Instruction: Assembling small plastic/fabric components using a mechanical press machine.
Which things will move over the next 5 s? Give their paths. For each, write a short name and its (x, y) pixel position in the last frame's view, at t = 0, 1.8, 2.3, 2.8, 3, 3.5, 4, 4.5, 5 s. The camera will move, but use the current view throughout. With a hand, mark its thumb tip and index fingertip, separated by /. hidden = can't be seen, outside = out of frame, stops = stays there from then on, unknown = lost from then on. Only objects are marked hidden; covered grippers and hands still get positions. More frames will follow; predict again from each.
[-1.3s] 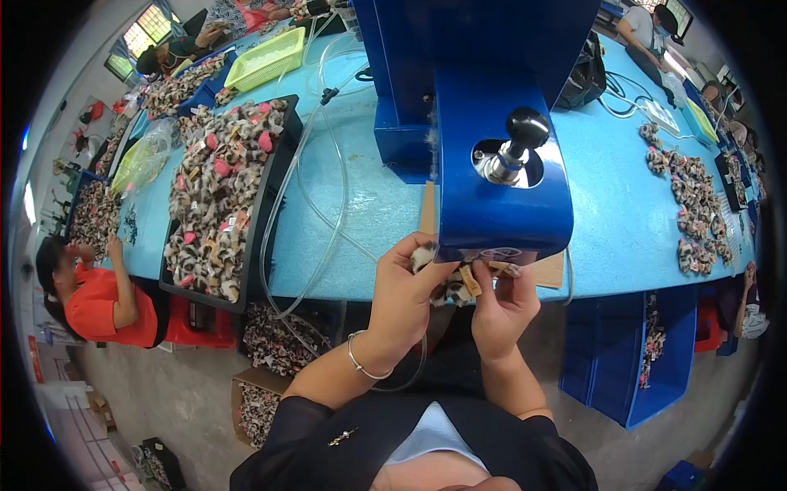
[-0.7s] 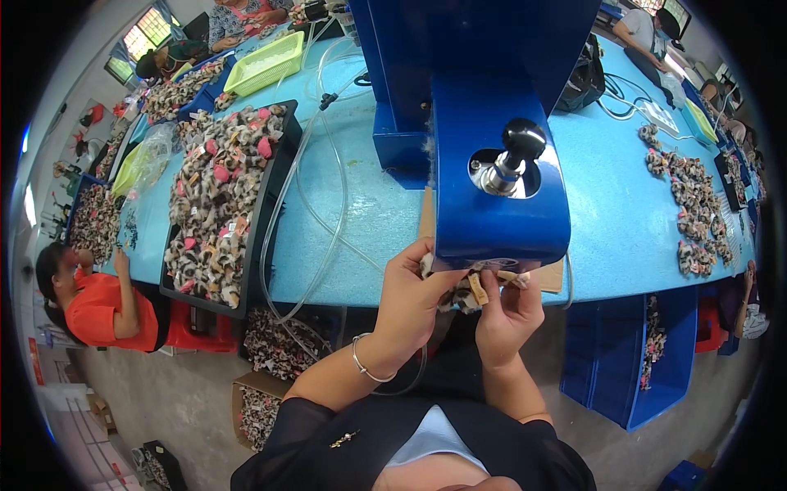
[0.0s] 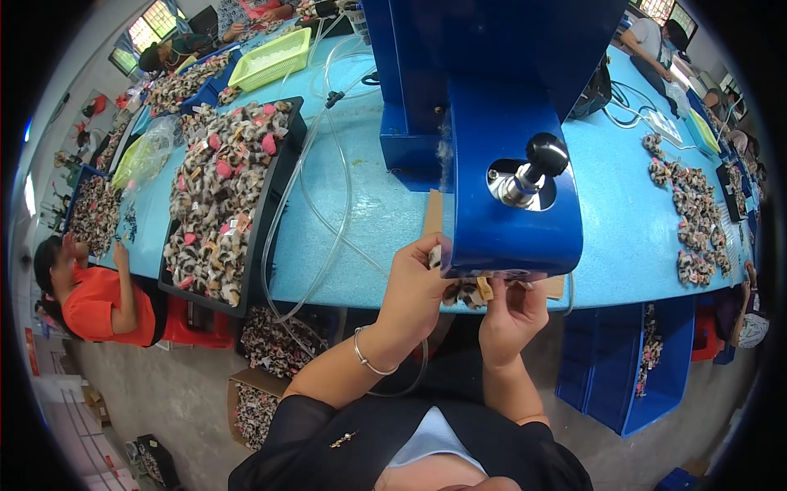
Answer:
spotted plush toy with pink piece: (467, 285) (669, 219) (681, 244) (691, 268) stops
spotted plush toy with pink piece: hidden hidden hidden hidden (242, 229) (195, 255) (405, 293) (431, 318) (430, 360)
left hand: (469, 256)/(466, 247) (477, 331)/(480, 314) (204, 255)/(200, 247) (246, 235)/(243, 226) (250, 249)/(243, 227) (185, 253)/(175, 232) (382, 298)/(391, 278) (411, 348)/(415, 342) (453, 375)/(458, 340)
right hand: (491, 274)/(507, 257) (672, 225)/(680, 222) (671, 208)/(682, 204) (596, 271)/(605, 256) (520, 308)/(524, 297) (409, 328)/(410, 319) (422, 312)/(439, 303) (445, 313)/(440, 316) (437, 350)/(454, 360)

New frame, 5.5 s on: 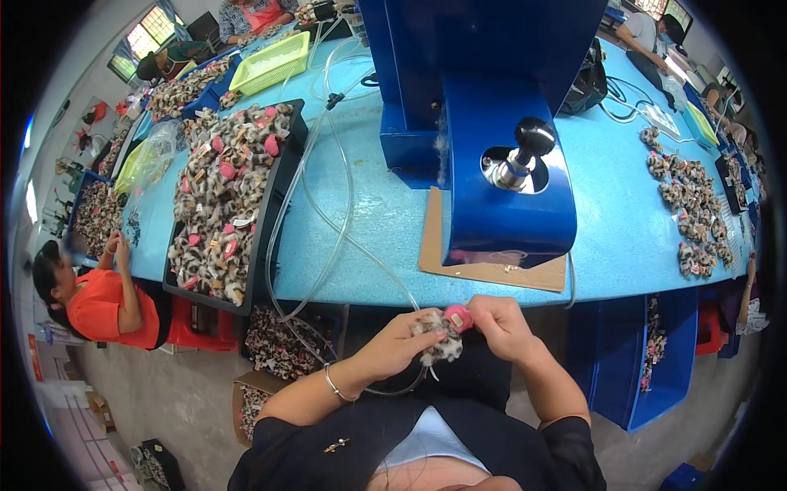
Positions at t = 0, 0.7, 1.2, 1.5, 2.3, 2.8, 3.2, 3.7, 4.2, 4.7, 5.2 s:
spotted plush toy with pink piece: (441, 335) (458, 298) (462, 282) (458, 284) (463, 284) (470, 283) (471, 280) (462, 282) (464, 282) (565, 236) (634, 143)
left hand: (447, 338)/(458, 330) (457, 293)/(466, 282) (462, 275)/(465, 269) (458, 273)/(461, 262) (455, 276)/(459, 262) (466, 274)/(472, 262) (471, 268)/(476, 261) (459, 267)/(464, 257) (450, 271)/(456, 265) (486, 298)/(486, 270) (286, 280)/(286, 276)
right hand: (469, 309)/(467, 323) (457, 316)/(464, 297) (485, 287)/(491, 271) (482, 283)/(489, 268) (477, 284)/(487, 269) (489, 285)/(496, 271) (493, 280)/(500, 269) (480, 281)/(489, 266) (472, 282)/(483, 267) (546, 245)/(558, 232) (626, 137)/(631, 134)

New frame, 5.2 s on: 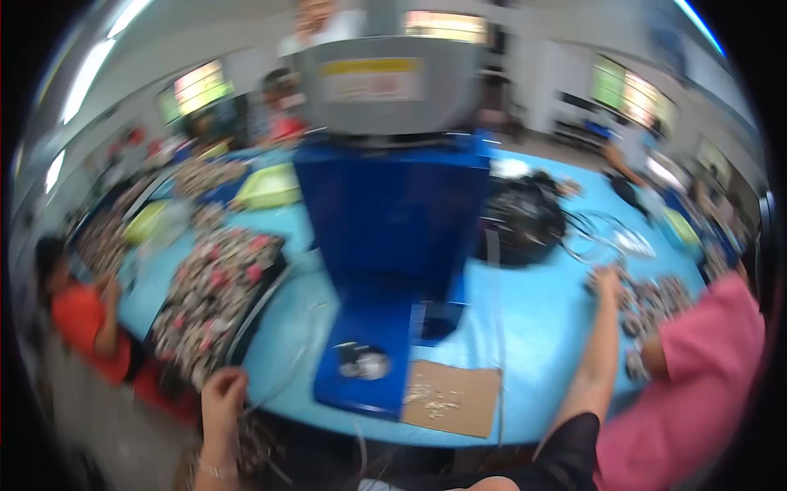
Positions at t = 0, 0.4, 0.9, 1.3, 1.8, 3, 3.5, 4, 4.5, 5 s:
spotted plush toy with pink piece: (603, 280) hidden hidden hidden (585, 292) stops
spotted plush toy with pink piece: hidden hidden (225, 324) (202, 332) (342, 469) (368, 464) (372, 427) (383, 421) stops
left hand: (244, 381)/(245, 378) (197, 331)/(194, 320) (225, 337)/(213, 333) (198, 334)/(192, 337) (341, 487)/(348, 433) (369, 463)/(373, 460) (372, 420)/(378, 416) (378, 408)/(382, 402) (374, 407)/(382, 401) (372, 401)/(380, 399)
right hand: (597, 274)/(603, 269) (621, 262)/(632, 251) (513, 418)/(518, 408) (321, 433)/(320, 419) (341, 464)/(349, 462) (374, 456)/(384, 457) (377, 445)/(387, 428) (385, 429)/(397, 414) stops

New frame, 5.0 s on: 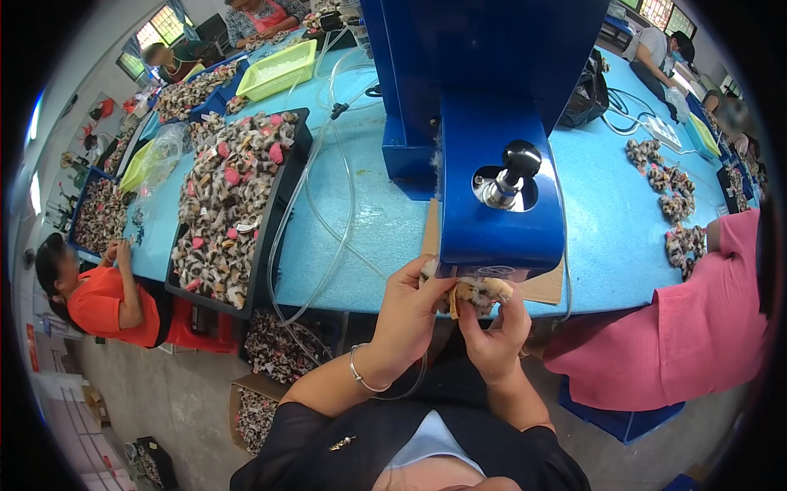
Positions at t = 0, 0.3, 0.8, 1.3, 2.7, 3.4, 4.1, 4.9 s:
spotted plush toy with pink piece: (467, 293) (469, 294) (473, 294) (481, 294) (468, 292) (643, 182) stops
spotted plush toy with pink piece: hidden hidden hidden hidden hidden hidden (234, 263) (393, 322)
left hand: (452, 268)/(459, 265) (455, 270)/(459, 265) (463, 270)/(464, 266) (470, 271)/(471, 269) (451, 269)/(461, 265) (260, 283)/(259, 277) (235, 273)/(235, 261) (386, 321)/(385, 296)
right hand: (461, 303)/(482, 280) (461, 302)/(482, 281) (464, 302)/(488, 281) (479, 302)/(500, 278) (464, 303)/(484, 280) (637, 172)/(647, 167) (579, 288)/(583, 277) (407, 328)/(413, 331)

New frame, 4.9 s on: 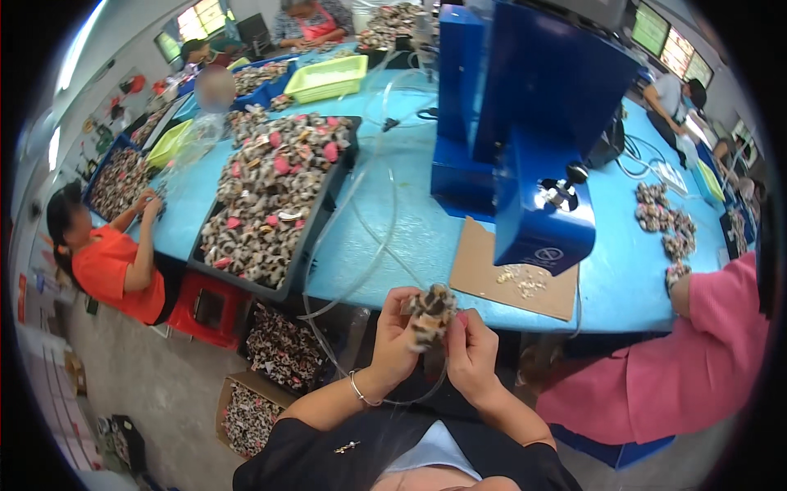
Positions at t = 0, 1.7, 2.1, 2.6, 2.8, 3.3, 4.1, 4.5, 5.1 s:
spotted plush toy with pink piece: (432, 318) (490, 301) (500, 301) (505, 297) (506, 297) (506, 296) (515, 297) (516, 294) (508, 289)
left hand: (426, 316)/(425, 295) (479, 292)/(484, 290) (485, 284)/(493, 286) (486, 278)/(494, 278) (487, 277)/(495, 276) (490, 276)/(496, 274) (504, 275)/(506, 279) (506, 269)/(507, 274) (489, 254)/(499, 267)
right hand: (444, 324)/(448, 329) (483, 313)/(493, 298) (499, 306)/(507, 293) (503, 299)/(513, 286) (504, 298)/(513, 285) (504, 295)/(514, 282) (512, 302)/(522, 289) (515, 295)/(523, 286) (502, 290)/(512, 285)

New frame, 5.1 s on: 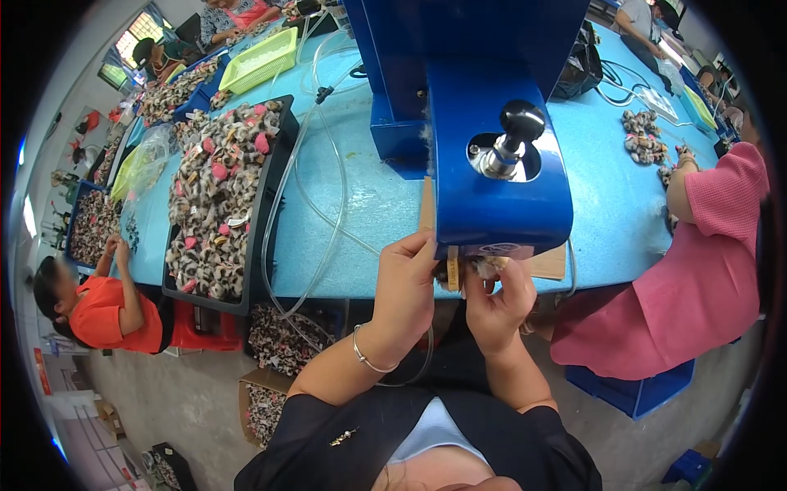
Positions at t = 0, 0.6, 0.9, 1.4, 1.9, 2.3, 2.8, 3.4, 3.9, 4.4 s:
spotted plush toy with pink piece: (471, 269) (468, 282) (607, 174) (612, 120) (608, 113) stops
spotted plush toy with pink piece: hidden hidden hidden hidden (229, 218) (233, 215) (339, 319) (450, 308) (461, 281) (463, 306)
left hand: (442, 228)/(459, 240) (455, 271)/(465, 260) (455, 298)/(461, 276) (228, 264)/(227, 258) (228, 231)/(231, 215) (228, 220)/(227, 209) (338, 316)/(342, 296) (451, 303)/(454, 298) (449, 267)/(455, 261) (462, 293)/(469, 283)
right hand: (469, 264)/(480, 258) (467, 287)/(481, 263) (605, 184)/(617, 172) (607, 108)/(615, 104) (614, 153)/(629, 139) (538, 265)/(544, 252) (373, 307)/(380, 291) (468, 306)/(482, 292) (468, 284)/(475, 267) (488, 265)/(489, 243)

